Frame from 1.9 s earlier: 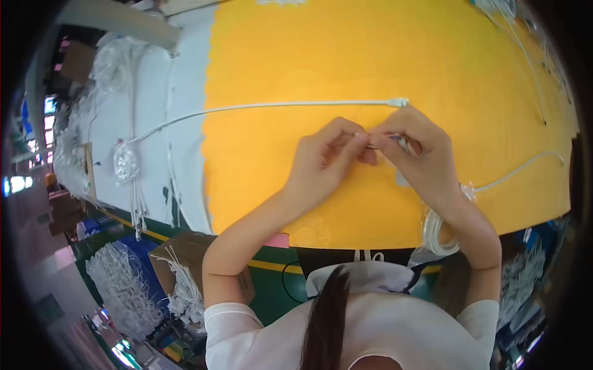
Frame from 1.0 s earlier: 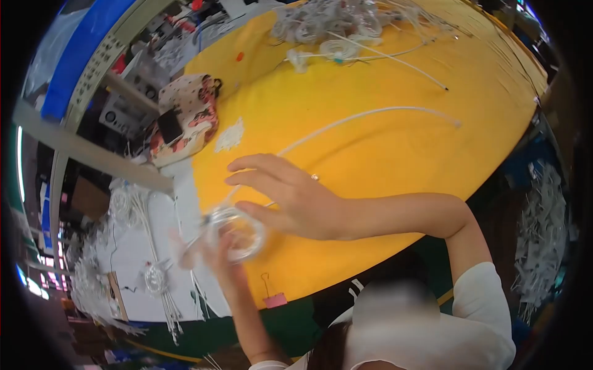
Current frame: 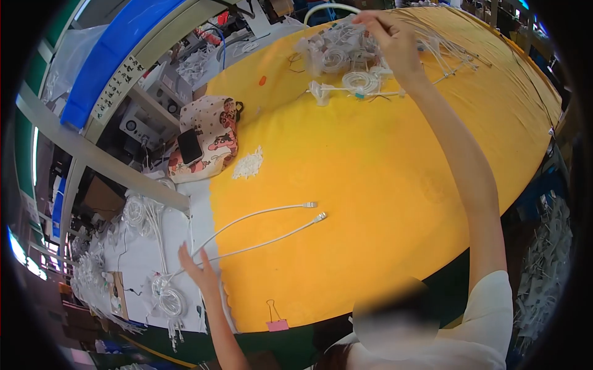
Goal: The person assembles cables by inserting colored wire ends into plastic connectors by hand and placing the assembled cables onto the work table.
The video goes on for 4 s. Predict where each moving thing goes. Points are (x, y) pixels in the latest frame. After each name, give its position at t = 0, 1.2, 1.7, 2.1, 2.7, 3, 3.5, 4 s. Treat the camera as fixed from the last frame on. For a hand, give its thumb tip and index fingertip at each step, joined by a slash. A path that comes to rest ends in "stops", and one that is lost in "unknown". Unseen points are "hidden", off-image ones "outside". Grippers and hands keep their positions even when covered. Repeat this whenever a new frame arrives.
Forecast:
bagged white cable coil with exposed colored wires: (329, 48) (335, 222) (344, 240) (342, 240) (342, 257) (351, 254) (365, 236) (344, 243)
left hand: (201, 251)/(184, 244) (349, 267)/(353, 254) (259, 270)/(268, 263) (261, 276)/(276, 270) (262, 269)/(275, 261) (261, 270)/(274, 262) (281, 271)/(293, 267) (291, 278)/(288, 272)
right hand: (365, 19)/(356, 22) (347, 229)/(348, 211) (361, 246)/(363, 216) (366, 241)/(369, 209) (407, 299)/(407, 284) (400, 310)/(401, 302) (508, 169)/(502, 154) (293, 276)/(281, 264)

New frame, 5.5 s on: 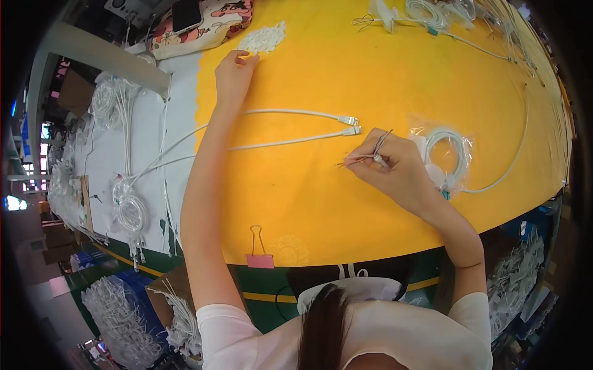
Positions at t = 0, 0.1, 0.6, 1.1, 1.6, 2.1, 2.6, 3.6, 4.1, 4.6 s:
bagged white cable coil with exposed colored wires: (442, 158) (446, 157) (450, 157) (425, 153) (419, 151) stops
small white plastic connector: hidden (257, 52) (299, 111) (336, 157) (332, 159) (334, 156) (327, 164) (337, 162) stops
left hand: (255, 59)/(248, 55) (258, 55)/(250, 53) (294, 116)/(300, 108) (324, 160)/(337, 152) (330, 163)/(338, 155) (328, 162)/(332, 154) (320, 164)/(326, 157) (331, 167)/(337, 152) (333, 169)/(335, 155) (335, 171)/(336, 158)
right hand: (357, 167)/(354, 161) (358, 167)/(358, 160) (371, 163)/(369, 157) (369, 167)/(367, 160) (372, 165)/(370, 158) (369, 173)/(361, 165) (370, 173)/(361, 166) (372, 171)/(365, 160) (370, 172)/(364, 161) (361, 172)/(357, 163)

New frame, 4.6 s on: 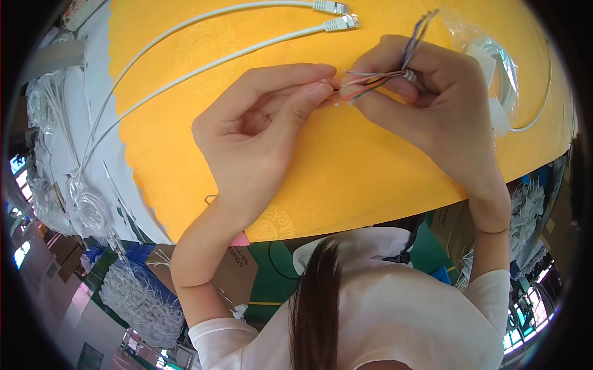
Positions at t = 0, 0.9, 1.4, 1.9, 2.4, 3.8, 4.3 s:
small white plastic connector: (326, 85) (326, 91) (324, 106) (322, 100) (320, 95) stops
left hand: (317, 97)/(316, 70) (320, 109)/(352, 23) (315, 118)/(341, 34) (309, 104)/(348, 53) (308, 106)/(341, 54) (312, 107)/(338, 38) (311, 103)/(327, 34)
right hand: (371, 96)/(362, 78) (363, 113)/(353, 55) (359, 120)/(357, 62) (363, 112)/(363, 64) (361, 109)/(360, 65) (388, 72)/(396, 63) (370, 84)/(369, 47)

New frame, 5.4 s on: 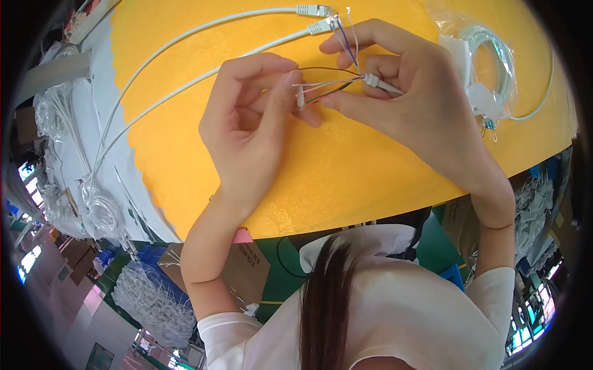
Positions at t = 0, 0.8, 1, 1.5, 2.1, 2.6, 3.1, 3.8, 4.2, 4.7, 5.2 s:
bagged white cable coil with exposed colored wires: (483, 71) (482, 66) (480, 66) (478, 67) (478, 66) (472, 66) (473, 71) (482, 76) (485, 73) (485, 67) (475, 65)
small white plastic connector: (300, 98) (309, 90) (302, 82) (300, 84) (297, 86) (299, 91) hidden hidden hidden (301, 89) (295, 79)
left hand: (295, 83)/(286, 62) (300, 84)/(310, 80) (284, 79)/(299, 66) (288, 84)/(300, 71) (290, 90)/(294, 70) (296, 99)/(298, 71) (296, 91)/(290, 65) (297, 117)/(317, 54) (293, 91)/(297, 73) (287, 83)/(283, 66) (290, 89)/(299, 58)
right hand: (343, 95)/(332, 52) (357, 74)/(352, 61) (357, 83)/(353, 70) (361, 94)/(352, 82) (360, 97)/(348, 86) (362, 100)/(346, 89) (348, 108)/(342, 88) (333, 125)/(339, 77) (331, 113)/(335, 66) (344, 92)/(337, 72) (362, 90)/(351, 72)

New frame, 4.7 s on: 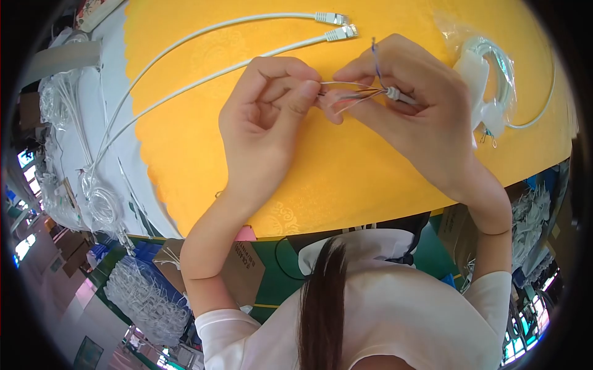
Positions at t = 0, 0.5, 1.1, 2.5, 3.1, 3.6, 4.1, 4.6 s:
bagged white cable coil with exposed colored wires: (487, 81) (479, 79) (475, 79) stops
small white plastic connector: (320, 92) (317, 81) (320, 82) (320, 107) (329, 107) (320, 88) stops
left hand: (307, 85)/(304, 69) (312, 91)/(320, 63) (312, 90)/(323, 63) (322, 98)/(322, 82) (318, 95)/(334, 86) (315, 97)/(327, 70) (318, 98)/(327, 68) (319, 100)/(327, 70)
right hand: (358, 98)/(354, 79) (376, 97)/(367, 80) (368, 93)/(361, 81) (363, 97)/(356, 88) (373, 93)/(364, 84) (376, 96)/(369, 90) (376, 96)/(370, 87) (368, 99)/(360, 97)

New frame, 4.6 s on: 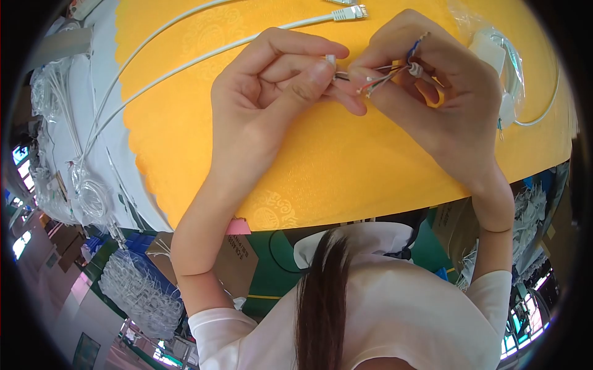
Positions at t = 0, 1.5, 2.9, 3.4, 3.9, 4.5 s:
bagged white cable coil with exposed colored wires: (499, 72) (513, 76) (505, 75) (505, 73) (503, 72) (509, 71)
small white plastic connector: (331, 66) (328, 67) (331, 64) (326, 51) (333, 64) (345, 86)
left hand: (329, 77)/(338, 46) (324, 79)/(311, 43) (325, 83)/(314, 51) (325, 70)/(306, 48) (338, 79)/(334, 51) (333, 75)/(341, 57)
right hand: (383, 81)/(376, 77) (367, 90)/(362, 40) (370, 63)/(366, 58) (377, 72)/(379, 51) (387, 75)/(385, 58) (373, 72)/(377, 62)

